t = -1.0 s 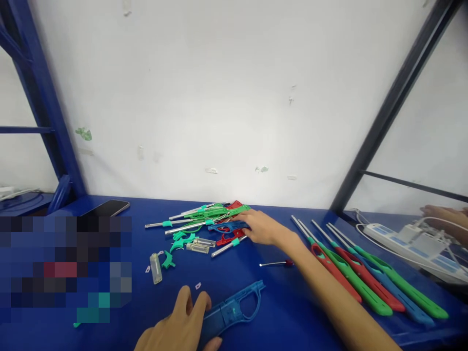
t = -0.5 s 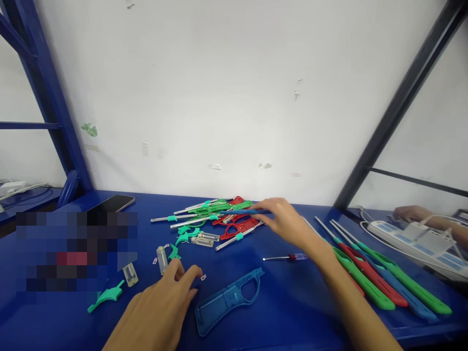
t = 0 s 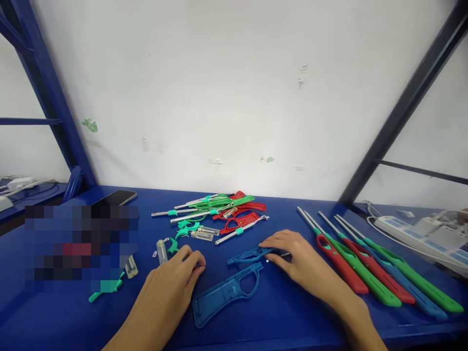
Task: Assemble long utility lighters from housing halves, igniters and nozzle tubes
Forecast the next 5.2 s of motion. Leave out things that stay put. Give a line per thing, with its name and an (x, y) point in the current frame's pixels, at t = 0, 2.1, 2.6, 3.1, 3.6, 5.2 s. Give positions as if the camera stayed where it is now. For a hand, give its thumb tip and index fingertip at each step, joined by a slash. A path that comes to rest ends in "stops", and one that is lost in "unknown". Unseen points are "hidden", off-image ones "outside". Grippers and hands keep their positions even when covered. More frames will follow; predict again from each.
blue housing half: (226, 294) (226, 294) (232, 284) (220, 274) (191, 260) (225, 280)
blue housing half: (252, 255) (255, 249) (255, 249) (252, 250) (248, 242) (247, 240)
red housing half: (250, 208) (261, 203) (276, 208) stops
right hand: (266, 252)/(258, 247) (268, 206)/(268, 199) (280, 205)/(282, 198) (255, 242)/(255, 234) (251, 246)/(252, 239) (254, 243)/(253, 235)

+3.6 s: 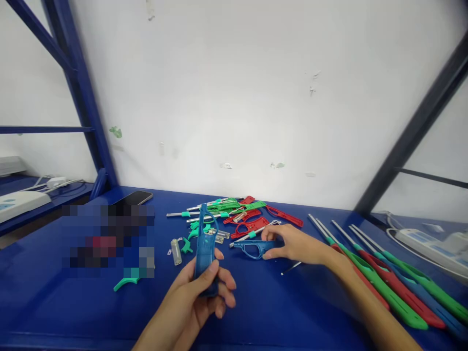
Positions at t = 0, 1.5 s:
blue housing half: (205, 258) (235, 282)
left hand: (222, 258)/(220, 257) (255, 288)/(237, 325)

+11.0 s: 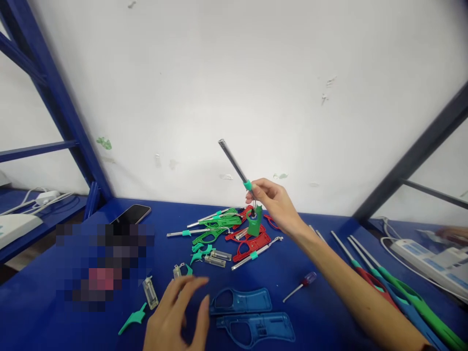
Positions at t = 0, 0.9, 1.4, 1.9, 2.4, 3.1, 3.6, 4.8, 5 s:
blue housing half: (257, 328) (257, 328) (257, 328) (257, 328) (257, 328) (260, 335) (257, 331) outside (247, 349)
metal nozzle tube with teal collar and wires: (241, 175) (250, 174) (255, 194) (241, 283) (209, 317) (204, 328) (200, 323) (219, 332) (217, 332)
green housing half: (254, 221) (231, 242) (234, 237) (228, 243) stops
left hand: (205, 294)/(208, 278) (239, 242)/(233, 246) (225, 245)/(229, 231) (233, 289)/(246, 267) (207, 316)/(217, 305) (207, 326)/(214, 316) (201, 328)/(208, 311) (218, 333)/(233, 317) (215, 333)/(229, 315)
right hand: (248, 186)/(245, 190) (251, 185)/(245, 194) (268, 199)/(265, 204) (256, 282)/(252, 280) (244, 319)/(238, 307) (273, 337)/(271, 307) (269, 344)/(263, 314) (252, 328)/(245, 331) (251, 327)/(245, 322)

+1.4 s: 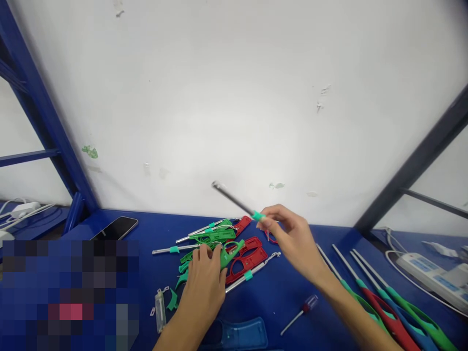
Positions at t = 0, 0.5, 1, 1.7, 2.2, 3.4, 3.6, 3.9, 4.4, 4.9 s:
metal nozzle tube with teal collar and wires: (247, 210) (227, 324) outside outside outside outside outside outside outside outside
green housing half: (227, 255) (220, 263) stops
left hand: (216, 265)/(221, 248) (216, 333)/(234, 302) outside outside outside outside outside outside outside outside
right hand: (260, 217)/(258, 221) (244, 323)/(240, 319) outside outside/(265, 348) outside outside outside outside outside outside

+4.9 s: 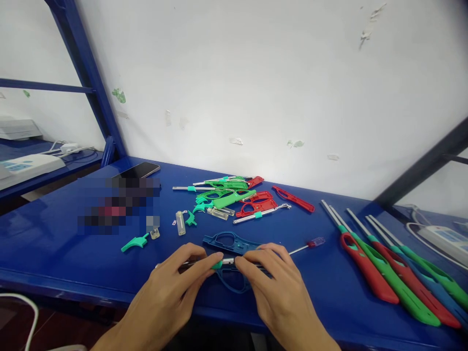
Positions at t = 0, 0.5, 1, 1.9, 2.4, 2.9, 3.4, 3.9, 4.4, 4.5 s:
blue housing half: (238, 278) (238, 278) (234, 278) (233, 280) (232, 282) (245, 279) (247, 278) stops
metal nozzle tube with teal collar and wires: (212, 264) (210, 263) (196, 264) (189, 270) (186, 271) (186, 271) (193, 269) stops
left hand: (205, 265)/(222, 255) (205, 264)/(222, 253) (182, 269)/(209, 252) (170, 283)/(212, 266) (182, 276)/(213, 262) (183, 276)/(213, 262) (217, 272)/(229, 261) (230, 265)/(238, 271) (234, 262)/(240, 266) (234, 265)/(240, 267)
right hand: (254, 263)/(233, 264) (252, 264)/(233, 263) (250, 266)/(223, 263) (245, 271)/(221, 273) (244, 274)/(221, 275) (258, 260)/(247, 257) (256, 270)/(248, 262) (258, 266)/(255, 270) (259, 269)/(254, 259) (260, 270)/(255, 260)

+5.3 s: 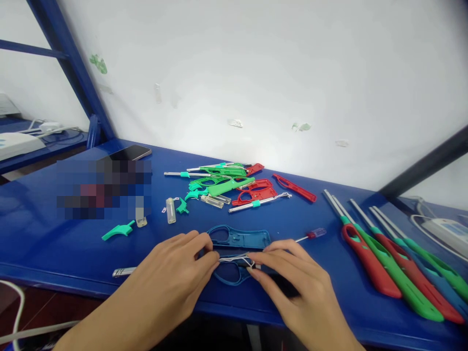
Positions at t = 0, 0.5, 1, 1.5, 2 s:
left hand: (205, 258)/(218, 266) (210, 256)/(214, 270) (205, 256)/(222, 267) (203, 260)/(220, 270) (199, 265)/(220, 269)
right hand: (254, 268)/(247, 261) (258, 269)/(245, 260) (255, 267)/(246, 258) (249, 275)/(248, 266) (258, 266)/(252, 269)

